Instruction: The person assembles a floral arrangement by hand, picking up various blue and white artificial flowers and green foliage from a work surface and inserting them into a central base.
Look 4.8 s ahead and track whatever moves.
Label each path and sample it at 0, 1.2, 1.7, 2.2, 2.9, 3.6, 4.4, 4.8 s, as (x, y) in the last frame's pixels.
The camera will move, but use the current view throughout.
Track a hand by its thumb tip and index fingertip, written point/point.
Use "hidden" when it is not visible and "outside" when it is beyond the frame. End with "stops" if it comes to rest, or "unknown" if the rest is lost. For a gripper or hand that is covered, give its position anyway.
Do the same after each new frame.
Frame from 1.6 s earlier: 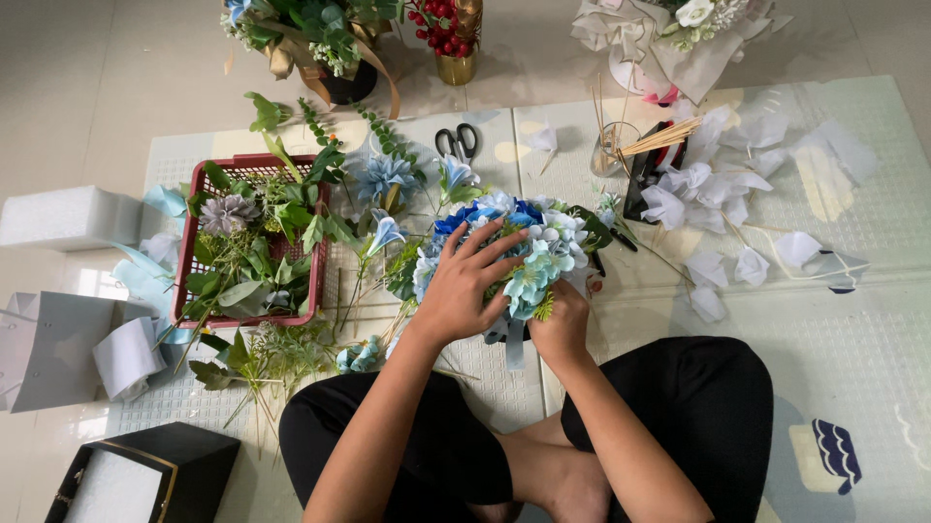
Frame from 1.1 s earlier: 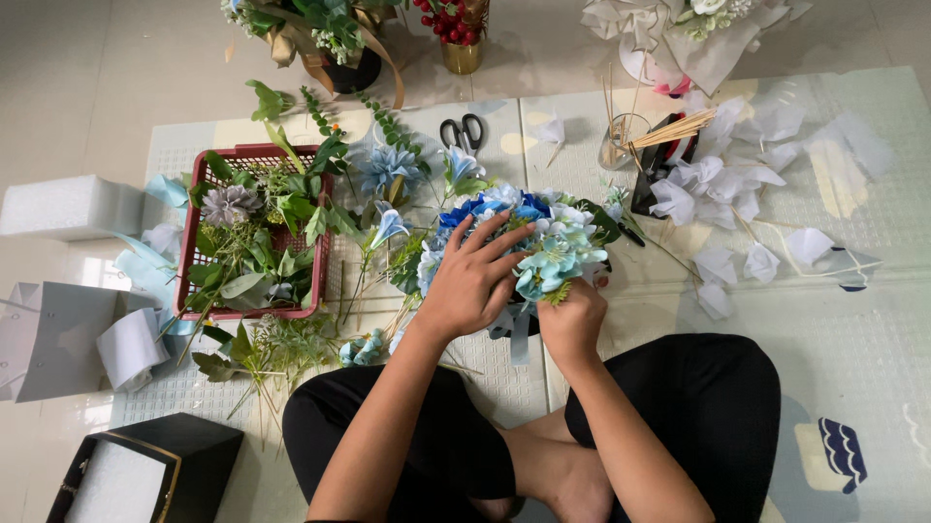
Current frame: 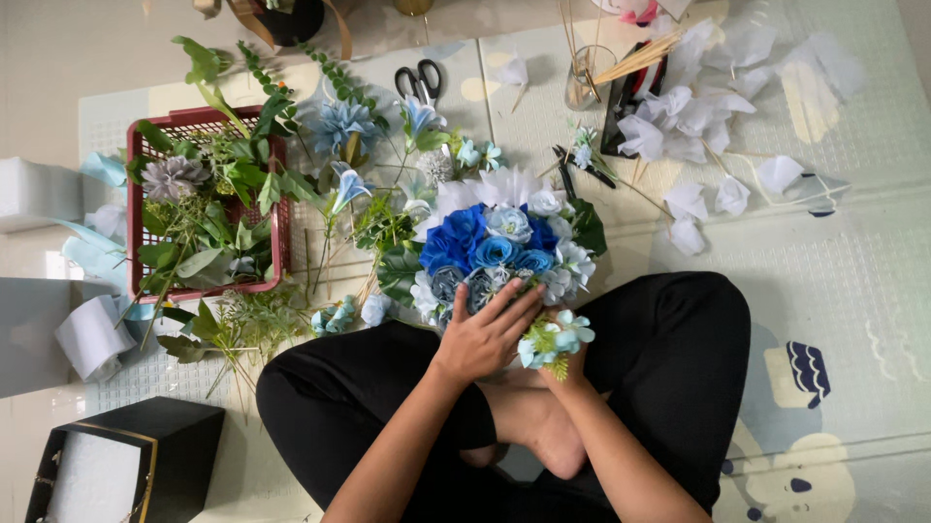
light blue hydrangea sprig: (554, 338) (543, 322) (544, 325) (539, 320) (536, 314) stops
left hand: (515, 331)/(545, 298) (515, 327)/(541, 300) (526, 326)/(535, 305) (518, 319)/(529, 308) (510, 316)/(519, 312) (505, 309)/(516, 307) stops
right hand: (532, 301)/(541, 297) (519, 301)/(524, 310) (522, 301)/(531, 309) (518, 305)/(530, 312) (509, 306)/(530, 299) (508, 302)/(525, 301) (506, 311)/(523, 303) (500, 315)/(516, 302)

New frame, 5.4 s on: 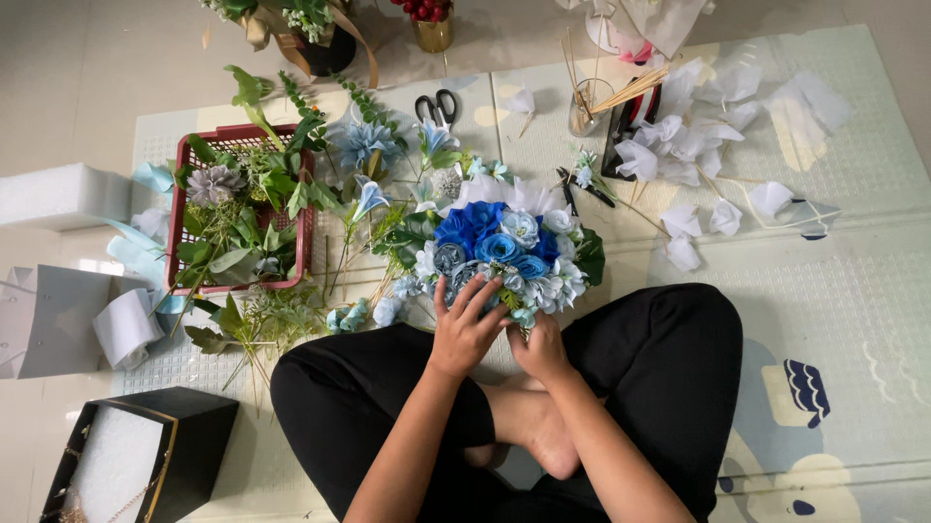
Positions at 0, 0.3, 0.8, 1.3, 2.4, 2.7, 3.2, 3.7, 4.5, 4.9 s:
light blue hydrangea sprig: (521, 311) (522, 309) (500, 299) (501, 306) (507, 313) (507, 313) (507, 313) (512, 310) (564, 345) (564, 345)
left hand: (512, 313)/(507, 308) (500, 316)/(503, 315) (482, 309)/(492, 304) (481, 314)/(485, 312) (491, 325)/(484, 331) (485, 324)/(482, 324) (488, 335)/(467, 319) (490, 324)/(480, 326) (428, 324)/(432, 316) (422, 282)/(423, 275)
right hand: (510, 323)/(519, 317) (528, 321)/(530, 317) (502, 324)/(506, 310) (509, 333)/(512, 323) (525, 328)/(540, 331) (534, 326)/(545, 325) (530, 342)/(529, 338) (494, 344)/(487, 345) (570, 314)/(586, 306) (611, 250)/(577, 251)

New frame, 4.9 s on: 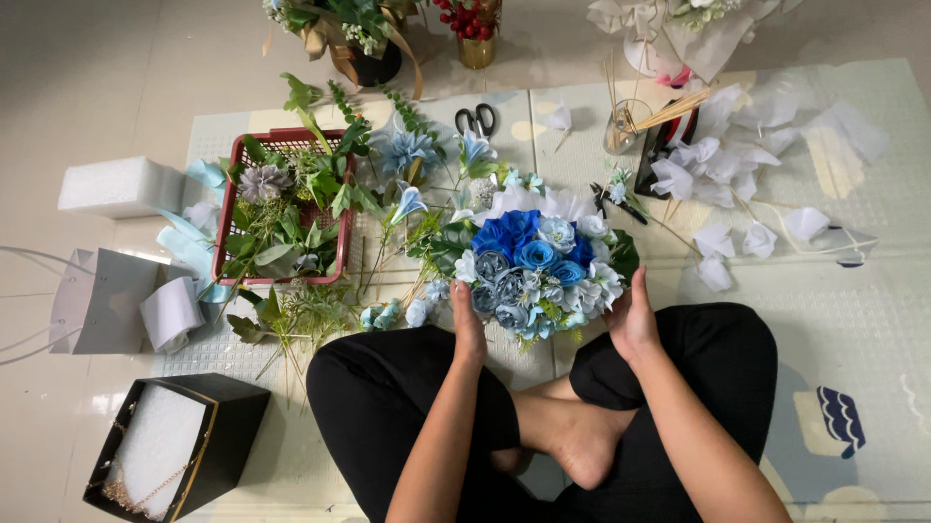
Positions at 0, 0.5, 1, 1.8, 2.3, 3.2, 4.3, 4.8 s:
blue and white flower arrangement: (535, 259) (550, 262) (568, 289) stops
feathery green sprig: hidden hidden (434, 253) (434, 238) (431, 247) (391, 246) (325, 219) (415, 251)
left hand: (457, 285)/(455, 280) (474, 278)/(491, 272) (482, 306)/(467, 314) (445, 255)/(431, 248) (409, 274)/(419, 259) (371, 293)/(379, 269) (345, 261)/(352, 247) (396, 266)/(408, 251)
right hand: (646, 263)/(609, 264) (632, 249)/(609, 262) (669, 279)/(683, 274) (687, 280)/(686, 275) stops

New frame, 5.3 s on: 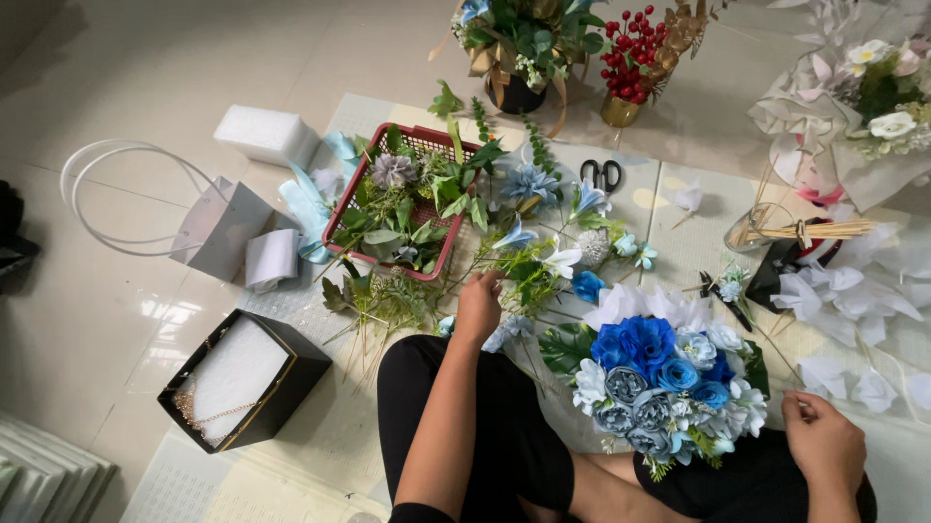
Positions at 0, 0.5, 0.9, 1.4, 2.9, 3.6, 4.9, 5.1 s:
feathery green sprig: (516, 266) (482, 242) (475, 242) (484, 245) (485, 245) (485, 245) hidden hidden
leafy green foliage sprig: (529, 276) (529, 276) (529, 276) (529, 276) (531, 269) (498, 254) (509, 256) (509, 256)
left hand: (494, 287)/(507, 278) (454, 272)/(463, 264) (450, 282)/(455, 263) (458, 268)/(461, 249) (525, 290)/(533, 277) (491, 301)/(484, 271) (497, 279)/(496, 281) (509, 295)/(519, 298)
right hand: (791, 399)/(789, 402) (793, 402)/(789, 405) (791, 399)/(790, 401) (789, 395)/(789, 397) (786, 399)/(784, 398) (787, 399)/(786, 399) (814, 406)/(814, 403) (836, 417)/(836, 406)

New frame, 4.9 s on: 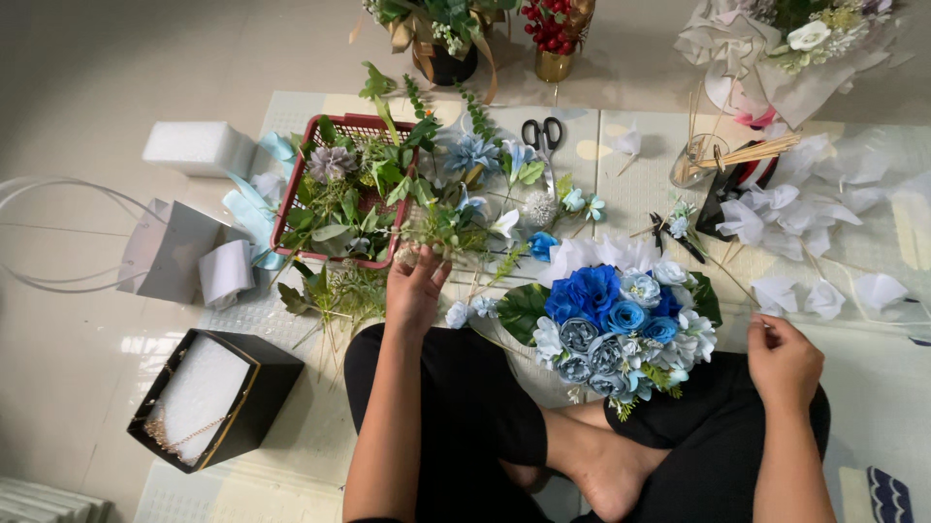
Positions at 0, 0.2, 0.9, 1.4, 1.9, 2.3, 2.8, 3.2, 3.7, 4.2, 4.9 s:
blue and white flower arrangement: (618, 315) (618, 315) (618, 315) (618, 315) (618, 315) (618, 315) (618, 315) (621, 316) (606, 301) (607, 299) (601, 288)
small cream blossom sprig: (409, 257) (414, 265) (550, 367) (774, 354) (654, 343) (689, 363) (689, 355) (764, 317) (685, 255) (777, 321) (725, 293)
left hand: (429, 249)/(430, 251) (438, 263)/(450, 265) (573, 387)/(552, 361) (600, 383)/(594, 338) (642, 331)/(652, 307) (596, 363)/(606, 343) (599, 360)/(600, 315) (533, 309)/(534, 287) (532, 315)/(524, 306) (528, 303)/(513, 277) (532, 334)/(546, 324)
right hand: (758, 322)/(758, 319) (773, 329)/(773, 318) (569, 402)/(565, 383) (735, 396)/(713, 391) (670, 362)/(658, 363) (686, 382)/(666, 389) (681, 384)/(660, 387) (725, 349)/(708, 347) (679, 292)/(666, 299) (742, 347)/(719, 347) (720, 310)/(702, 316)

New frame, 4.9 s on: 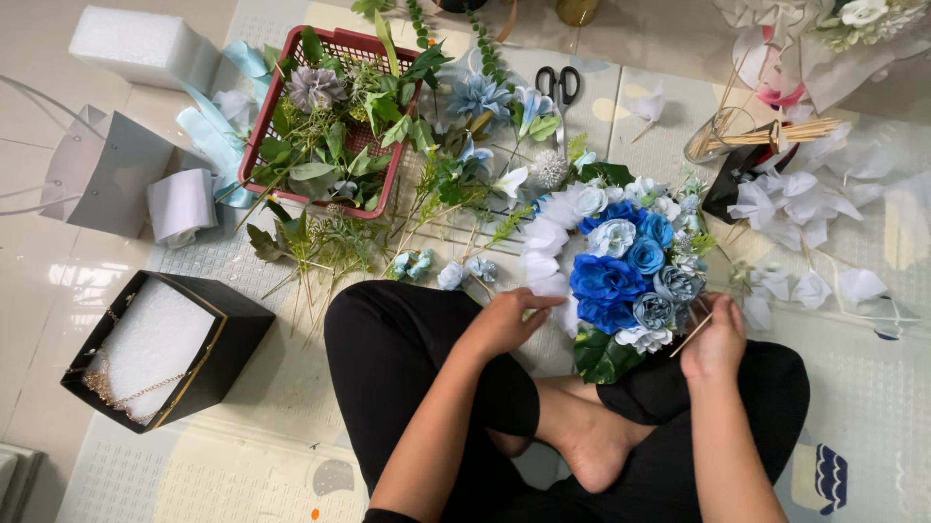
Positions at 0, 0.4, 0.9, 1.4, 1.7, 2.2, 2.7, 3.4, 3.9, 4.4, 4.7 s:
blue and white flower arrangement: (618, 264) (617, 261) (617, 261) (617, 261) (617, 261) (617, 261) (617, 255) (604, 239) (592, 239) (595, 237) (601, 238)
small cream blossom sprig: (739, 279) (699, 255) hidden hidden hidden hidden hidden hidden hidden hidden hidden
pale blue rose on a stick: (451, 275) (450, 268) (469, 250) (529, 290) (557, 294) (575, 318) (718, 309) (692, 320) (714, 293) (734, 349) (729, 366)
left hand: (544, 309)/(559, 299) (474, 281)/(445, 262) (481, 263)/(471, 231) (541, 304)/(526, 277) (558, 342)/(538, 293) (565, 331)/(563, 333) (574, 301)/(571, 284) (613, 302)/(608, 301) (611, 302)/(606, 301) (614, 303)/(615, 300) (618, 298)/(627, 288)
right hand: (730, 296)/(711, 300) (706, 285)/(705, 272) (736, 318)/(761, 309) (539, 342)/(536, 326) (554, 337)/(551, 328) (550, 345)/(551, 343) (663, 326)/(665, 311) (646, 328)/(636, 321) (658, 302)/(650, 296) (670, 324)/(682, 313) (672, 325)/(683, 321)

